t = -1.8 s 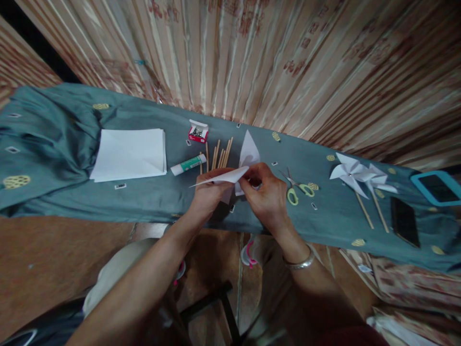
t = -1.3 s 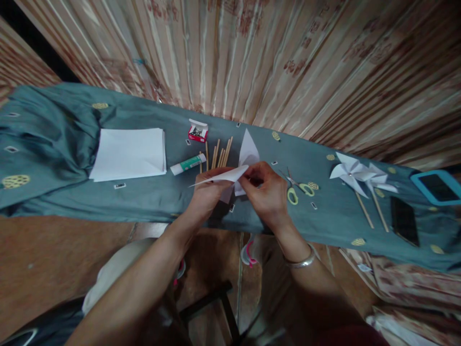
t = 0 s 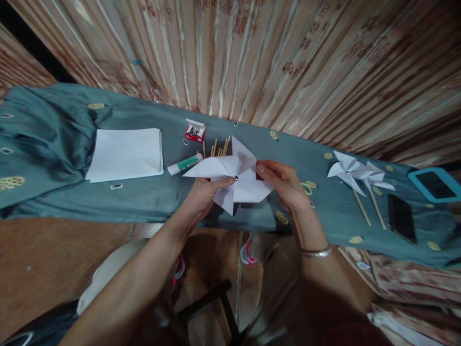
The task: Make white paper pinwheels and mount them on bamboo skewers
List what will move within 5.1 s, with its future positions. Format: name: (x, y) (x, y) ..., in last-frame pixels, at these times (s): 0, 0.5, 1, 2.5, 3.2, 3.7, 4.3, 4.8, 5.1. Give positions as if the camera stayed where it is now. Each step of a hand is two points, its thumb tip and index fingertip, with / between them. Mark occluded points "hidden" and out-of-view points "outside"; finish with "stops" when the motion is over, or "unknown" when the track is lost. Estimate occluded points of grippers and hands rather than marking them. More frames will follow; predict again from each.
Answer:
large white paper pinwheel: (235, 176) (240, 182) (241, 181) (272, 171) (271, 173) (272, 173) (273, 203) (231, 250) (233, 261)
bamboo skewer: (197, 159) (197, 159) (197, 159) (197, 159) (197, 159) (199, 194) (172, 258) (235, 215) (236, 227)
left hand: (237, 180)/(232, 166) (242, 188)/(237, 176) (245, 187)/(238, 178) (195, 185)/(204, 187) (194, 207)/(206, 206) (200, 221)/(208, 223) (206, 197)/(208, 191) (237, 217)/(233, 206) (236, 231)/(236, 221)
right hand: (254, 167)/(250, 168) (248, 197)/(244, 190) (243, 191)/(243, 187) (271, 179)/(269, 162) (272, 179)/(269, 161) (272, 179)/(272, 160) (270, 208)/(271, 196) (252, 235)/(238, 230) (258, 249)/(242, 235)

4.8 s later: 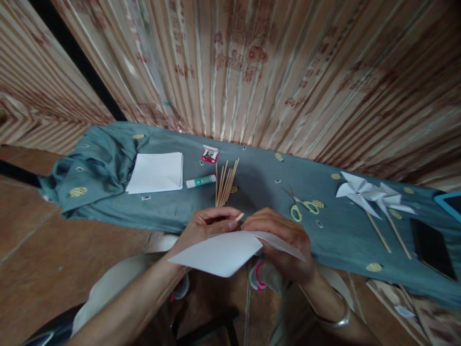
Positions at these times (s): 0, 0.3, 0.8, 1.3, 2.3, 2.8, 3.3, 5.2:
large white paper pinwheel: (235, 250) (235, 256) (231, 257) (231, 258) (236, 258) (228, 271) hidden (225, 262)
bamboo skewer: (237, 219) (239, 228) (239, 231) (238, 230) (236, 231) (235, 238) hidden hidden
left hand: (241, 224)/(239, 217) (240, 237)/(240, 229) (238, 237)/(238, 233) (242, 237)/(240, 233) (240, 239)/(239, 232) (240, 246)/(238, 238) (241, 246)/(237, 243) (234, 236)/(234, 236)
right hand: (252, 239)/(241, 234) (255, 248)/(243, 237) (255, 248)/(242, 239) (258, 248)/(243, 237) (254, 244)/(245, 228) (256, 270)/(238, 231) unknown

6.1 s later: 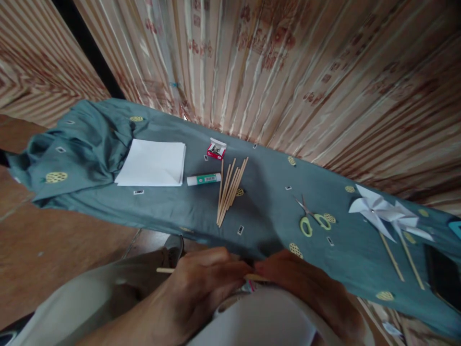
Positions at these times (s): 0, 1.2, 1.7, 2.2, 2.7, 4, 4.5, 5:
large white paper pinwheel: (261, 319) (261, 318) (255, 321) (249, 281) (248, 226) (249, 203) (267, 240) (265, 244)
bamboo skewer: (209, 274) (201, 288) (196, 296) (198, 292) (200, 289) (213, 227) hidden hidden
left hand: (239, 288)/(258, 282) (242, 292)/(239, 301) (237, 298)/(241, 303) (242, 272)/(246, 284) (253, 247)/(253, 249) (246, 223)/(245, 220) unknown
right hand: (274, 309)/(257, 270) (289, 311)/(261, 270) (287, 320)/(253, 278) (265, 274)/(248, 250) (254, 234)/(251, 213) (294, 210)/(302, 181) (266, 250)/(262, 239) (263, 249)/(267, 241)

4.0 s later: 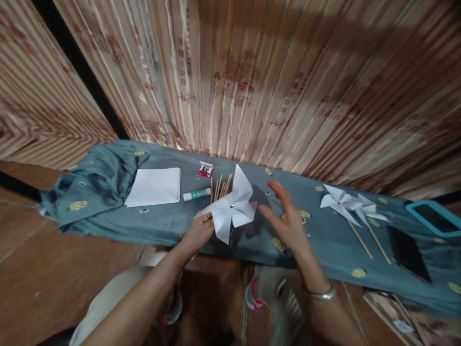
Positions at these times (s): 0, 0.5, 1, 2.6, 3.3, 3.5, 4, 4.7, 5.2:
large white paper pinwheel: (232, 206) (247, 231) (246, 234) (242, 231) (254, 217) (255, 208) (252, 191) (260, 190) (269, 185)
bamboo skewer: (207, 227) hidden hidden hidden (228, 235) (228, 230) (226, 215) (226, 212) (237, 205)
right hand: (262, 205)/(267, 185) (246, 237)/(245, 232) (243, 236)/(249, 233) (241, 230)/(246, 231) (254, 219)/(255, 218) (257, 211)/(253, 203) (285, 202)/(293, 179) (309, 195)/(315, 168) (304, 178)/(291, 154)

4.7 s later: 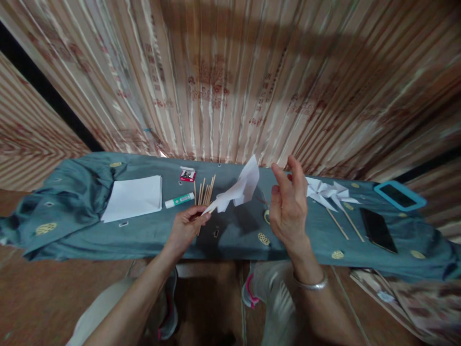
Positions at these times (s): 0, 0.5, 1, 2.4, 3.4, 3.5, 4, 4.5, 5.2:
large white paper pinwheel: (238, 189) (245, 184) (239, 175) (252, 174) (250, 167) (251, 166) (251, 169) stops
bamboo skewer: (207, 215) (216, 208) (215, 207) (230, 204) (237, 225) (238, 225) (236, 222) (237, 220) (240, 211)
left hand: (213, 215)/(211, 211) (220, 211)/(216, 206) (219, 211)/(215, 204) (233, 213)/(228, 205) (247, 220)/(242, 214) (249, 224)/(243, 218) (245, 224)/(239, 218) stops
right hand: (277, 190)/(275, 165) (270, 175)/(253, 154) (276, 181)/(256, 170) (257, 220)/(238, 210) (230, 230)/(228, 238) (232, 229)/(229, 238) (301, 199)/(306, 169) (282, 195)/(278, 175) (271, 197)/(263, 196)

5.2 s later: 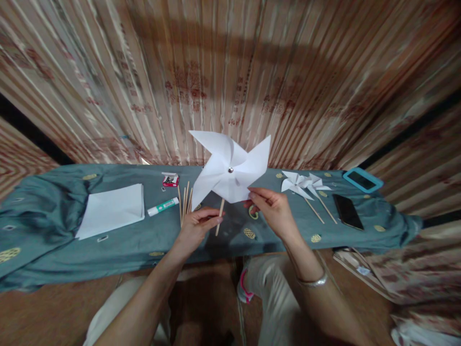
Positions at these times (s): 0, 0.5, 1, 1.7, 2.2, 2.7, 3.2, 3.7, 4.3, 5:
large white paper pinwheel: (230, 170) (229, 169) (234, 172) (234, 171) (231, 170) (234, 171) (245, 181) (246, 180) (234, 172) (238, 174)
bamboo skewer: (221, 210) (220, 210) (222, 210) (221, 210) (221, 208) (218, 219) (221, 219) (225, 213) (218, 223) (222, 224)
left hand: (226, 219)/(223, 214) (224, 219)/(222, 214) (225, 220)/(223, 217) (224, 220)/(222, 215) (223, 220)/(223, 215) (223, 219)/(222, 215) (223, 222)/(225, 220) (225, 223)/(226, 220) (223, 219)/(223, 217) (226, 225)/(227, 225)
right hand: (247, 193)/(241, 194) (256, 219)/(241, 206) (280, 179)/(257, 156) (277, 199)/(269, 179) (259, 192)/(253, 170) unknown

